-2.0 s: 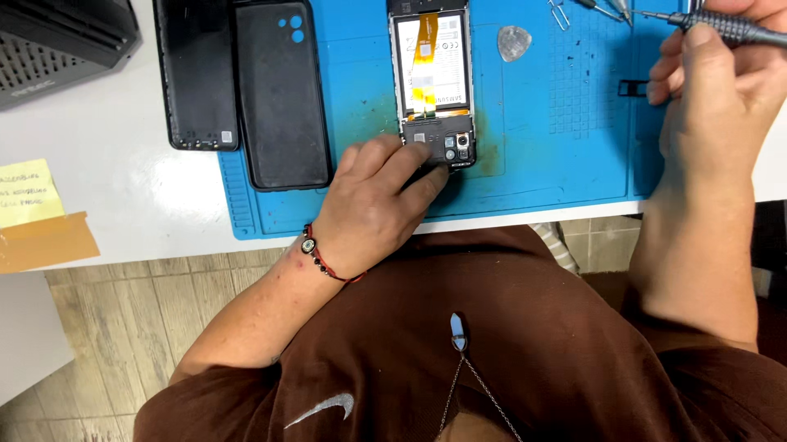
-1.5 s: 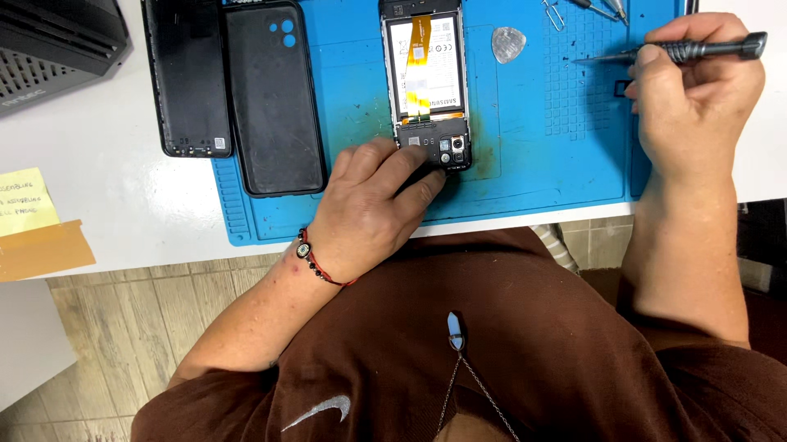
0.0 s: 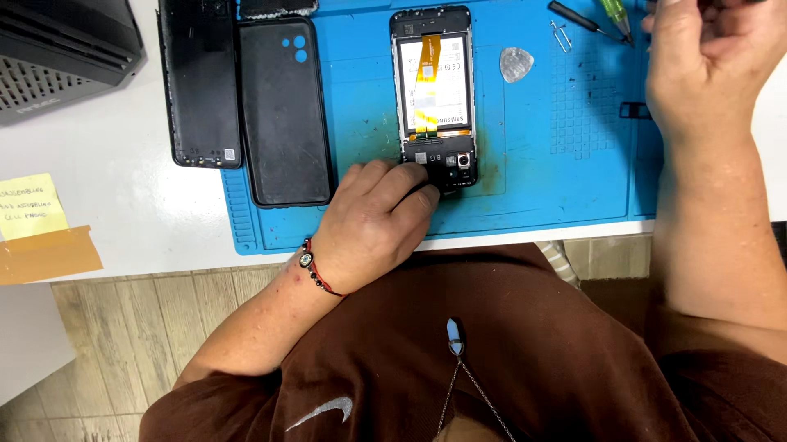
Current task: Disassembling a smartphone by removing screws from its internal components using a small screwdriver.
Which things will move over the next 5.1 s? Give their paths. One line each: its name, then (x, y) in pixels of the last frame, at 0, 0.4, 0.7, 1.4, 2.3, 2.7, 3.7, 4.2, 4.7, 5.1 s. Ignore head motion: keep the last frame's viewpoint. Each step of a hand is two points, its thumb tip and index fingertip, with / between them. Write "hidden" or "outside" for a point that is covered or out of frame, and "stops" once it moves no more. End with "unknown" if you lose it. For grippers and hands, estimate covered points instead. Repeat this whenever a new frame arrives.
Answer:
gray precision screwdriver: hidden hidden hidden hidden (571, 194) (561, 196) (553, 194) (559, 207) (553, 212) (552, 211)
left hand: (420, 196)/(431, 193) (423, 195)/(432, 194) (423, 197)/(432, 194) (424, 199)/(433, 194) (444, 204)/(461, 184) (441, 202)/(460, 182) (436, 200)/(461, 183) stops
right hand: outside outside/(651, 17) outside/(640, 19) outside/(649, 18) (547, 196)/(555, 182) (541, 196)/(546, 185) (538, 195)/(537, 186) (547, 210)/(549, 200) (542, 213)/(541, 207) (543, 214)/(539, 209)

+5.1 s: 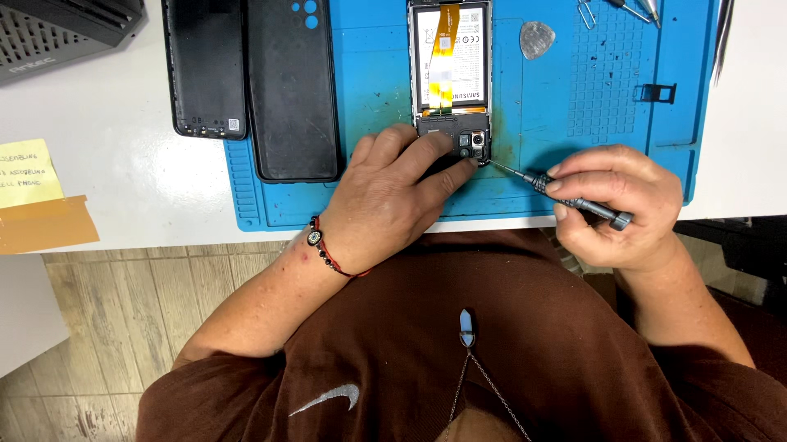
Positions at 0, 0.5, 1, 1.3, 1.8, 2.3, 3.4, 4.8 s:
gray precision screwdriver: (567, 194) (563, 195) (566, 195) (568, 194) (560, 168) (519, 145) (537, 139) (635, 127)
left hand: (445, 184)/(472, 163) (444, 178)/(473, 163) (446, 182)/(473, 163) (445, 178)/(473, 163) (446, 182)/(473, 161) (460, 174)/(473, 166) (522, 180)/(514, 159) (477, 170)/(493, 157)
right hand: (558, 196)/(554, 191) (557, 196)/(550, 193) (555, 195)/(546, 189) (549, 196)/(540, 182) (533, 170)/(547, 165) (466, 151)/(487, 155) (492, 172)/(522, 125) (633, 92)/(616, 103)

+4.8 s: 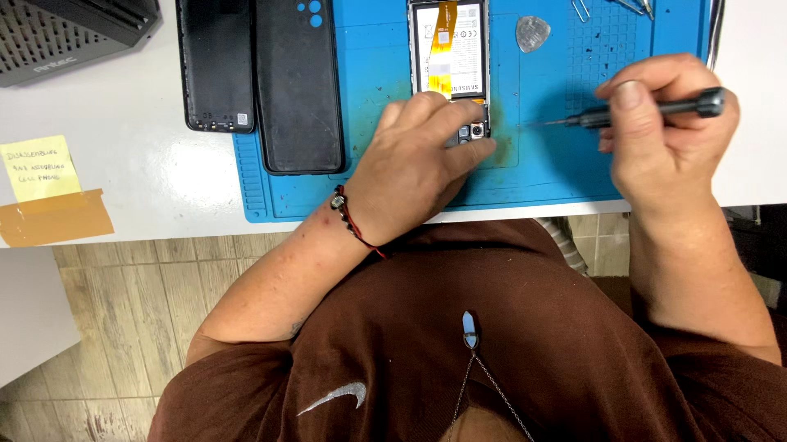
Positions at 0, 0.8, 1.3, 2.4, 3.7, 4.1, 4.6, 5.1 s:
gray precision screwdriver: (630, 114) (577, 117) (563, 110) (572, 11) hidden hidden outside (588, 128)
left hand: (477, 161)/(492, 147) (423, 182)/(425, 154) (412, 181)/(412, 173) (431, 185)/(425, 129) (418, 172)/(415, 121) (419, 173)/(418, 126) (423, 173)/(426, 134) (456, 186)/(468, 152)
right hand: (625, 80)/(611, 93) (561, 114)/(564, 93) (522, 114)/(526, 93) (543, 19)/outside outside outside outside (565, 138)/(577, 116)

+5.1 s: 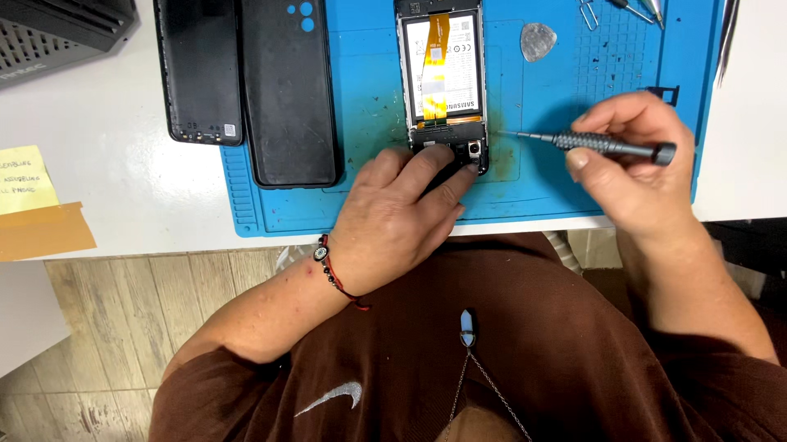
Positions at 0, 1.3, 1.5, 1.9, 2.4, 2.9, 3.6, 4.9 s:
gray precision screwdriver: (596, 144) (574, 171) stops
right hand: (572, 153)/(585, 130) (551, 177)/(565, 154) stops

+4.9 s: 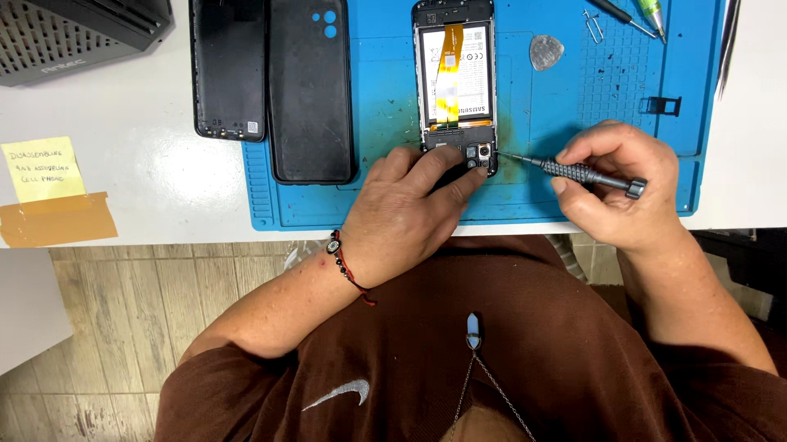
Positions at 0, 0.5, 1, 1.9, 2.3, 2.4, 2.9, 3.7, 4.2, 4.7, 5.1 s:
gray precision screwdriver: (578, 173) (577, 172) (560, 146) (562, 147) (545, 136) (537, 138) (559, 123) (627, 129) (623, 127) (606, 119) (605, 119)
left hand: (463, 196)/(484, 171) (464, 196)/(484, 171) (469, 193)/(480, 167) (530, 171)/(541, 148) (519, 164)/(530, 141) (521, 163)/(516, 155) (486, 135)/(511, 124) (472, 164)/(493, 159) (434, 189)/(428, 146) (426, 188)/(424, 156) (423, 183)/(437, 148)
right hand: (555, 178)/(567, 160) (551, 177)/(559, 159) (509, 120)/(569, 161) (530, 168)/(530, 134) (496, 167)/(537, 128) (523, 164)/(520, 117) (519, 126)/(559, 124) (645, 91)/(603, 109) (641, 93)/(606, 109) (625, 105)/(580, 95) (574, 114)/(583, 96)

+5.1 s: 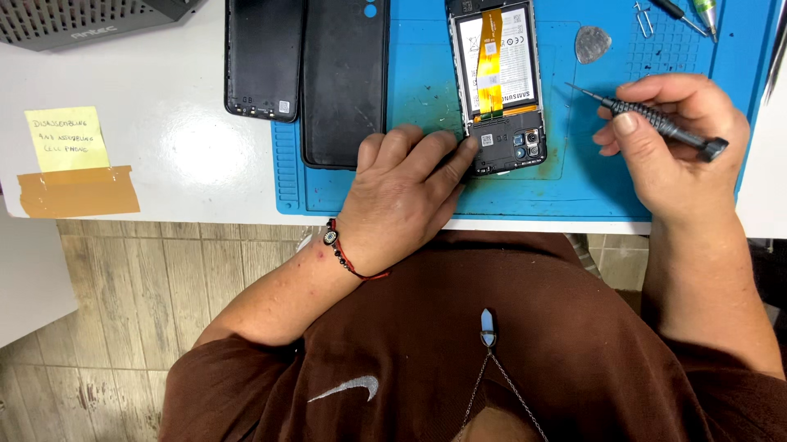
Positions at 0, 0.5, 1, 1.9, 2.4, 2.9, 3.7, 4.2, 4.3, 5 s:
gray precision screwdriver: (652, 119) (649, 107) outside (759, 25) (747, 24) (708, 130) (630, 188) (613, 205) (613, 204) (604, 208)
left hand: (457, 175)/(475, 140) (456, 179)/(488, 142) (480, 182)/(488, 142) (484, 177)/(486, 141) (484, 178)/(485, 143) (489, 180)/(494, 145) (493, 198)/(504, 162) stops
right hand: (619, 112)/(629, 93) (622, 110)/(624, 84) outside (754, 21)/(778, 10) (743, 22)/(761, 9) (667, 144)/(725, 112) (599, 188)/(614, 176) (581, 198)/(596, 193) (580, 199)/(595, 194) (576, 202)/(584, 201)

